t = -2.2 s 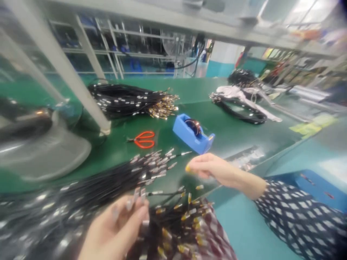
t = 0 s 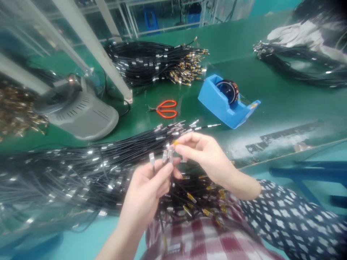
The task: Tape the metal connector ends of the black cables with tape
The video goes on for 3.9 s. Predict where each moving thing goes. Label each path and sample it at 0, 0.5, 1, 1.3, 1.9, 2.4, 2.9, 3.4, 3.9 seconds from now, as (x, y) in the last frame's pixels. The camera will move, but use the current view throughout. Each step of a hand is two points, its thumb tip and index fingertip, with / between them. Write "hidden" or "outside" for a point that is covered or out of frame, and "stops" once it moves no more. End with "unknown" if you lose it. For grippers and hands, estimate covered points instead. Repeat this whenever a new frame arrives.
bunch of black cables with metal connectors: (162, 161) (157, 162) (156, 163) (156, 165) (158, 165) (156, 160) stops
piece of amber tape: (175, 143) (175, 145) (171, 162) (170, 162) (170, 160) (168, 160) (166, 159) (167, 156) hidden
left hand: (174, 162)/(179, 162) (176, 165)/(171, 162) (173, 166)/(169, 155) (174, 168)/(170, 156) (171, 163)/(170, 156) (172, 166)/(166, 167) (168, 163)/(165, 166) (173, 163)/(167, 164) (173, 165)/(172, 172)
right hand: (174, 150)/(178, 148) (173, 151)/(177, 149) (171, 162)/(175, 168) (171, 163)/(174, 168) (168, 164)/(176, 168) (171, 159)/(172, 164) (167, 159)/(170, 162) (166, 160)/(170, 162) (165, 165)/(170, 166)

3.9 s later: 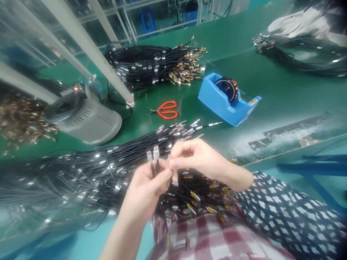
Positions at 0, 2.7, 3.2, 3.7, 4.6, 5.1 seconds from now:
bunch of black cables with metal connectors: (156, 160) (165, 166) (170, 167) (171, 167) (165, 166) (166, 168)
piece of amber tape: hidden (252, 103) (218, 140) (188, 169) (179, 163) (176, 167)
left hand: (175, 166)/(174, 172) (180, 171)/(175, 175) (183, 164)/(182, 172) (187, 169)/(183, 176) (177, 166)/(172, 160) (178, 169)/(176, 161)
right hand: (166, 166)/(172, 166) (255, 102)/(253, 107) (218, 141)/(219, 145) (189, 163)/(193, 173) (181, 164)/(184, 168) (175, 167)/(182, 170)

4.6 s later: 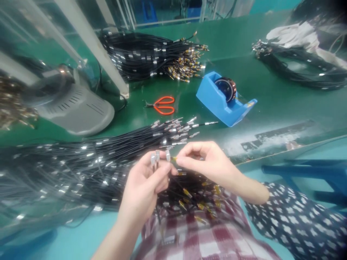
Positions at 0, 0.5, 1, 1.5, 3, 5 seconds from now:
piece of amber tape: (173, 160) (171, 163) (170, 162) (170, 159) (167, 163) hidden
left hand: (172, 162)/(167, 156) (172, 165)/(171, 157) (172, 166)/(172, 158) (171, 162)/(170, 163) (171, 166)/(171, 172) unknown
right hand: (176, 161)/(178, 164) (170, 163)/(176, 167) (169, 163)/(176, 167) (170, 161)/(175, 167) (165, 160)/(171, 164) (251, 100)/(247, 104)

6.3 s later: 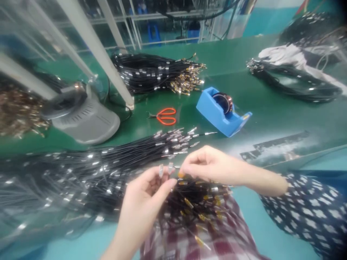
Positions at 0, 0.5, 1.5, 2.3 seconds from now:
piece of amber tape: (181, 175) (176, 174) (168, 172) (167, 170)
left hand: (175, 179)/(173, 171) (172, 175)/(169, 177) (168, 177)/(165, 162) (168, 172)/(169, 165)
right hand: (182, 170)/(185, 182) (179, 159)/(172, 168) (169, 172)/(173, 177) (166, 171)/(173, 178)

